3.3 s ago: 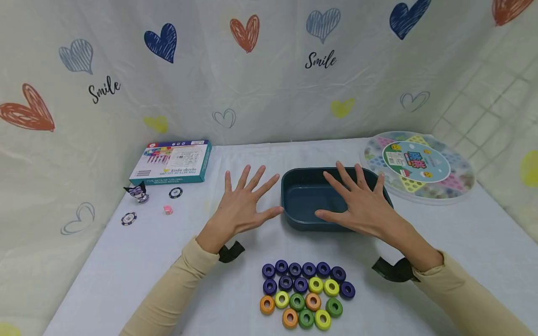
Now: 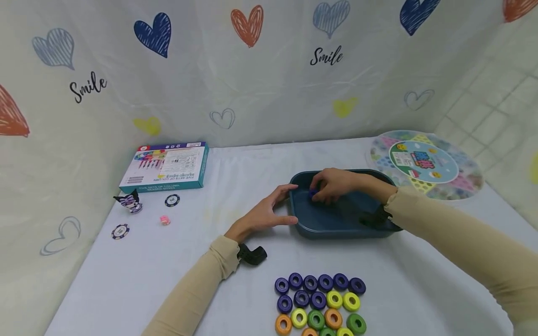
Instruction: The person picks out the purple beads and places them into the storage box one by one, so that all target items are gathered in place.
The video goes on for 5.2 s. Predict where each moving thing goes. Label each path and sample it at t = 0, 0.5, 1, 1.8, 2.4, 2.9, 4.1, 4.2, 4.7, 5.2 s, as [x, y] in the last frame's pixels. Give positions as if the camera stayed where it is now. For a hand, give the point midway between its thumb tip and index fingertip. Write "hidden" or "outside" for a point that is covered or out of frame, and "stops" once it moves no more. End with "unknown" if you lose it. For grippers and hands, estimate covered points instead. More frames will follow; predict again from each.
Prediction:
purple ring bead: [313, 195] [302, 194] stops
purple ring bead: [357, 287] [357, 287] [357, 287] [357, 287] [355, 284] [369, 284] [335, 193] [331, 190] [310, 208] [303, 204]
right hand: [320, 196] [310, 196] [313, 192] [341, 258] [365, 289] [377, 289] [342, 195] [337, 193] [322, 205] [312, 204]

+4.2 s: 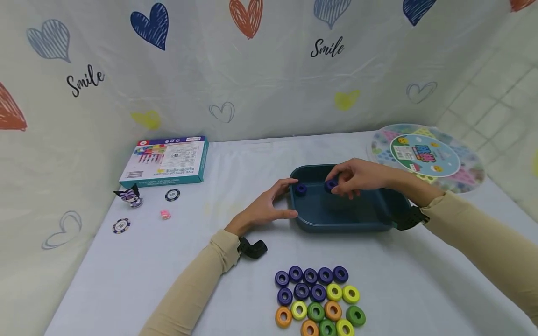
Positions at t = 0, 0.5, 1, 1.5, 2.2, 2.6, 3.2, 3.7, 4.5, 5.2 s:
purple ring bead: [331, 185] [310, 203] [304, 199] stops
purple ring bead: [340, 274] [340, 274] [340, 274] [340, 274] [340, 274] [340, 274] [341, 273] [358, 273] [372, 267] [350, 202]
right hand: [337, 188] [323, 199] [312, 199] [312, 196] [325, 201] [337, 251] [345, 278] [365, 277] [381, 271] [358, 206]

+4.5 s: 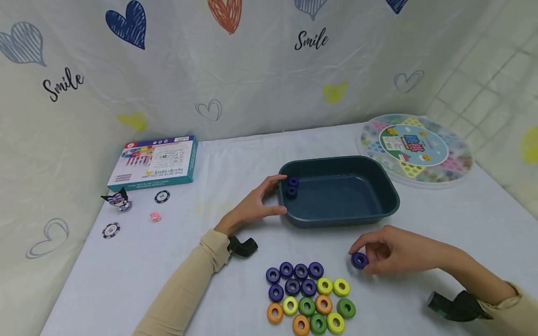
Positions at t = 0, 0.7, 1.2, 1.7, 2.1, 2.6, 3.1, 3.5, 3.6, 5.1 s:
purple ring bead: [359, 260] [336, 197] [312, 179] [304, 193] [301, 202] [293, 203] stops
purple ring bead: [316, 270] [316, 270] [316, 270] [316, 270] [316, 270] [316, 270] [316, 270] [316, 270] [316, 270] [329, 261]
right hand: [368, 264] [344, 201] [318, 182] [311, 196] [312, 202] [309, 205] [306, 205] [311, 196] [311, 200] [332, 267]

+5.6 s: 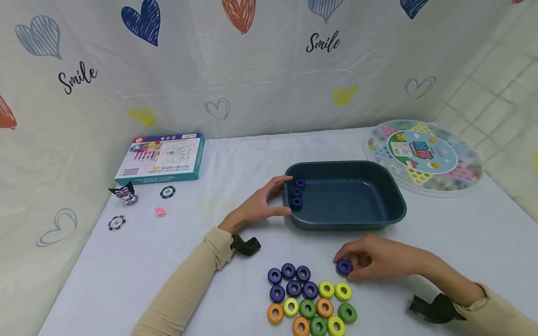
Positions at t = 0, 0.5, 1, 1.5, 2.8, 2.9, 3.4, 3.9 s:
purple ring bead: [344, 267] [349, 252] [338, 212] [321, 188] [306, 212] [304, 212] stops
right hand: [351, 272] [356, 257] [345, 216] [328, 193] [317, 212] [317, 211] [313, 210] [309, 209]

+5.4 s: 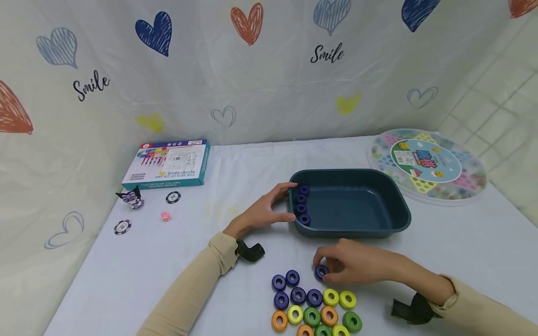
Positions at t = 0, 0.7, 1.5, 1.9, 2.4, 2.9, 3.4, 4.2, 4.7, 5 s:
purple ring bead: [322, 272] [347, 272] [353, 269] [354, 249] [344, 203] [329, 182] [321, 192] [314, 191] stops
right hand: [326, 277] [354, 275] [360, 273] [361, 252] [351, 205] [334, 185] [326, 193] [322, 193] [325, 189] [324, 197]

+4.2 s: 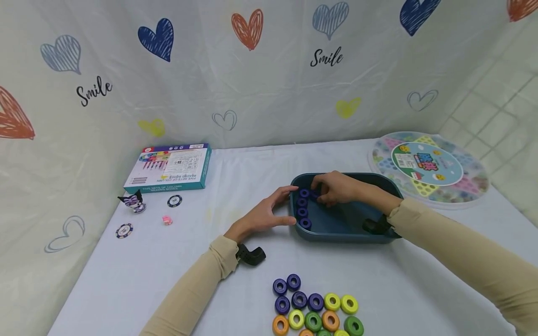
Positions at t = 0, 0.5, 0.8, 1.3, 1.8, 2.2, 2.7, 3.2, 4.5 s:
purple ring bead: [315, 302] [315, 302] [315, 302] [315, 302] [316, 301] [316, 283] [336, 270] [352, 273] [351, 263]
right hand: [322, 196] [326, 192] [324, 200] [317, 258] [322, 304] [321, 288] [340, 274] [360, 275] [361, 267]

